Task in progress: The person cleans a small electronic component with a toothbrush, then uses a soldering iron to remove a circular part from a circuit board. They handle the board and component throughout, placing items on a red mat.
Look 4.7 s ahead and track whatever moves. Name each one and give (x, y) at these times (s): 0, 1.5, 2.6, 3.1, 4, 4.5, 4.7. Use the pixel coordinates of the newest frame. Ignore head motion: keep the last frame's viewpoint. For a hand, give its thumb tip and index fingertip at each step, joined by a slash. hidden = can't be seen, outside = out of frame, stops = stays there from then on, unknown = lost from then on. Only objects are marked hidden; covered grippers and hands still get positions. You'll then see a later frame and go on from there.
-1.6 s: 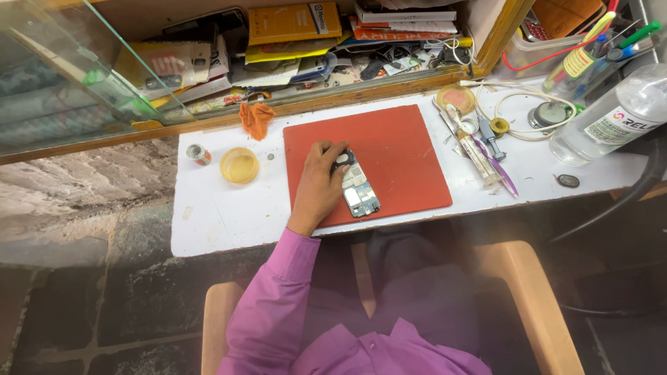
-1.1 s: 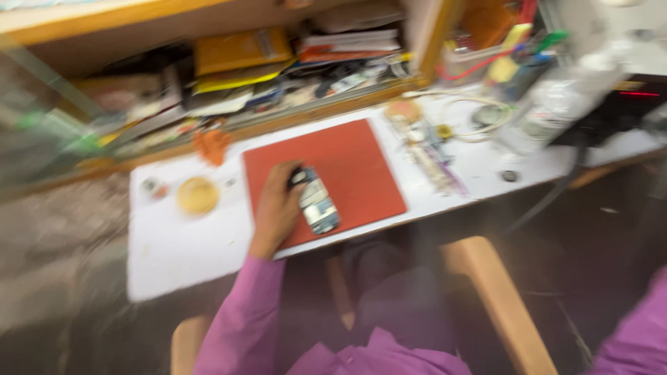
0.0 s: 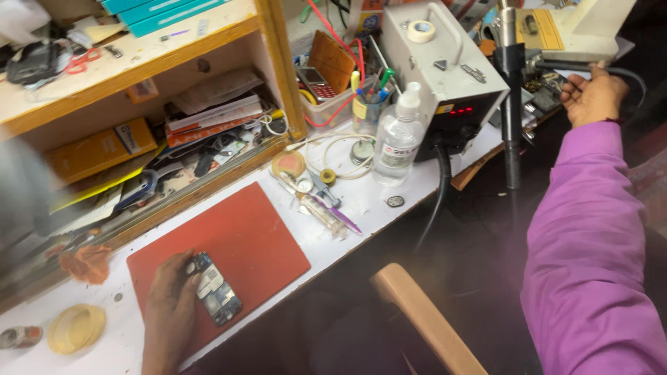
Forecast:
blue phone circuit board: (215, 290) (213, 284) (214, 280) (207, 295) (198, 286) stops
gray soldering iron: (584, 67) hidden (414, 339) (299, 316) (267, 264) (261, 260) (261, 260)
black plastic speaker housing: (198, 265) (198, 261) (192, 263) (183, 279) (179, 271) stops
right hand: (601, 57)/(589, 62) outside outside (276, 314)/(278, 301) (240, 267)/(244, 258) (234, 263)/(240, 257) (234, 263)/(241, 257)

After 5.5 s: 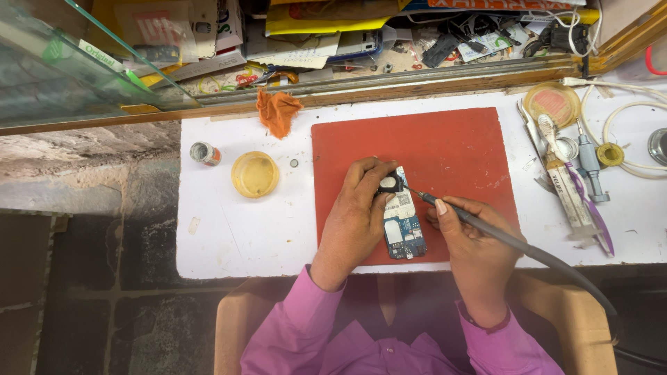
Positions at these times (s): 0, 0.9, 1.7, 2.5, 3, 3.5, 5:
gray soldering iron: (478, 223) (475, 221) (474, 221) (500, 223) (518, 233) (520, 248) (540, 278)
small oval silver speaker: (388, 182) (385, 184) (386, 185) (381, 185) stops
black plastic speaker housing: (389, 184) (388, 185) (388, 186) (380, 184) (373, 177) stops
left hand: (387, 194)/(395, 163) (385, 195)/(393, 165) (384, 195)/(392, 165) (385, 195)/(386, 164) (378, 188)/(377, 156) (378, 193)/(377, 160) (380, 188)/(370, 170)
right hand: (443, 207)/(448, 199) (442, 205)/(447, 198) (439, 205)/(445, 198) (473, 202)/(475, 198) (492, 211)/(493, 206) (495, 229)/(498, 222) (522, 263)/(523, 251)

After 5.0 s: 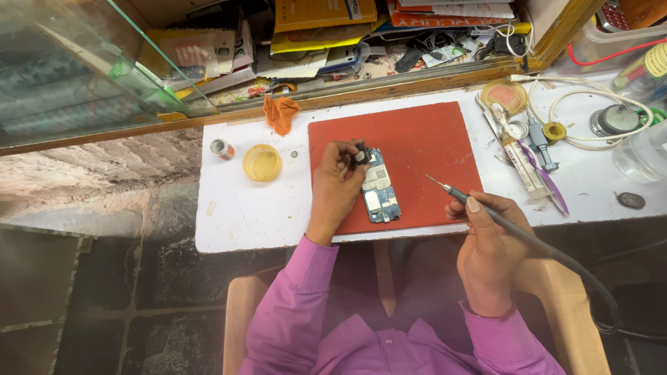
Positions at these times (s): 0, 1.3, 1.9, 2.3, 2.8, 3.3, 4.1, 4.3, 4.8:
blue phone circuit board: (377, 186) (380, 189) (378, 187) (375, 186) (377, 184) (384, 189) (385, 182) (386, 173) (391, 172)
gray soldering iron: (490, 215) (494, 215) (443, 203) (428, 189) (426, 178) (473, 210) (434, 208) (445, 183) (482, 232)
small oval silver speaker: (360, 156) (398, 175) (398, 175) (398, 175) (398, 175) (398, 175) (398, 175) (395, 148) (393, 138)
black plastic speaker housing: (360, 156) (358, 157) (351, 157) (350, 155) (349, 156) (363, 162) (359, 170) (360, 182) (368, 187)
left hand: (366, 166)/(356, 151) (364, 168)/(353, 143) (356, 169)/(351, 140) (357, 169)/(351, 141) (355, 169)/(348, 140) (368, 163)/(372, 143) (355, 186)/(363, 143) (368, 202)/(355, 156) (386, 195)/(365, 175)
right hand: (474, 203)/(476, 196) (477, 204)/(480, 197) (421, 195)/(422, 186) (399, 179)/(400, 174) (397, 170)/(400, 166) (453, 198)/(457, 190) (403, 201)/(421, 179) (417, 179)/(433, 153) (464, 212)/(458, 193)

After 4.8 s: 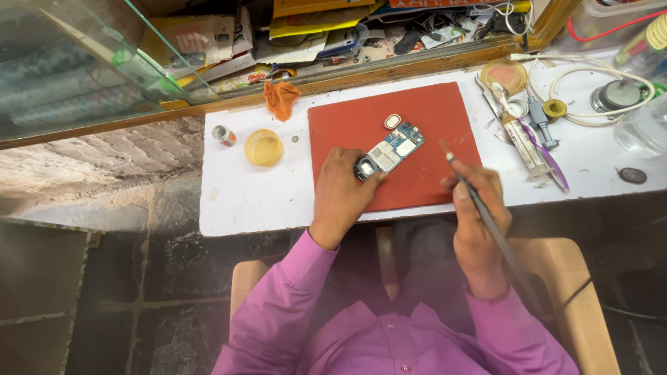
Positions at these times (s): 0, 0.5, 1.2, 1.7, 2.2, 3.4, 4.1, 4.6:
gray soldering iron: (478, 205) (455, 225) (465, 204) (431, 176) (429, 174) (436, 189) (385, 169) (381, 175)
black plastic speaker housing: (366, 168) (365, 166) (358, 174) (359, 179) (358, 179) (358, 159) (356, 160) (362, 163)
left hand: (384, 175)/(363, 156) (381, 173)/(361, 157) (357, 184)/(363, 173) (358, 194)/(360, 187) (352, 190)/(354, 180) (358, 152)/(354, 141) (356, 175)/(355, 169) (357, 175)/(354, 162)
right hand: (460, 187)/(454, 168) (430, 210)/(428, 198) (440, 195)/(440, 182) (407, 176)/(405, 166) (405, 175)/(405, 165) (413, 175)/(408, 160) (368, 173)/(366, 149) (370, 172)/(360, 153)

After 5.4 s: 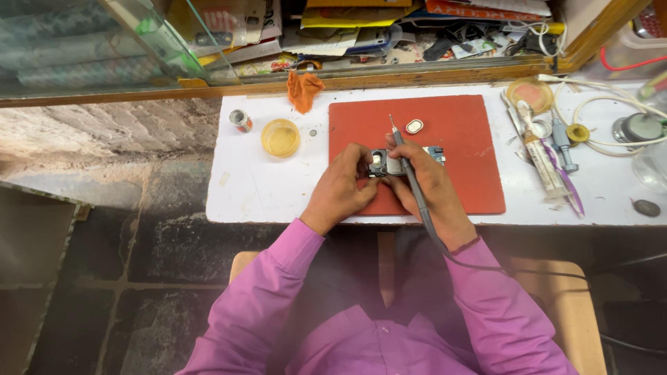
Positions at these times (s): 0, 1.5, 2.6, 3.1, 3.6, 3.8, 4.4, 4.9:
gray soldering iron: (411, 175) outside hidden hidden hidden hidden hidden hidden
left hand: (375, 180)/(368, 158) (358, 170)/(359, 148) (359, 171)/(364, 143) (388, 179)/(377, 138) (386, 183)/(373, 149) (384, 186)/(376, 150) (378, 187)/(377, 154) (372, 181)/(377, 148)
right hand: (388, 175)/(395, 153) outside unknown

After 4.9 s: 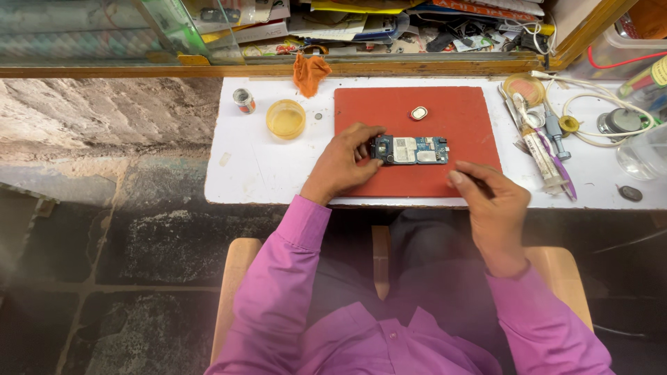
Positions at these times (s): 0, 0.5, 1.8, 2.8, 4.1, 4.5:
blue phone circuit board: (411, 150) (405, 146) (403, 141) (407, 154) (410, 155) (389, 148)
left hand: (378, 162)/(385, 130) (373, 155)/(384, 128) (374, 159)/(383, 128) (374, 160)/(379, 134) (373, 160)/(371, 118) (375, 162)/(379, 136)
right hand: (456, 177)/(458, 164) (407, 157)/(406, 151) (389, 156)/(386, 149) (391, 141)/(383, 136) (388, 143)/(380, 138) (393, 154)/(387, 153)

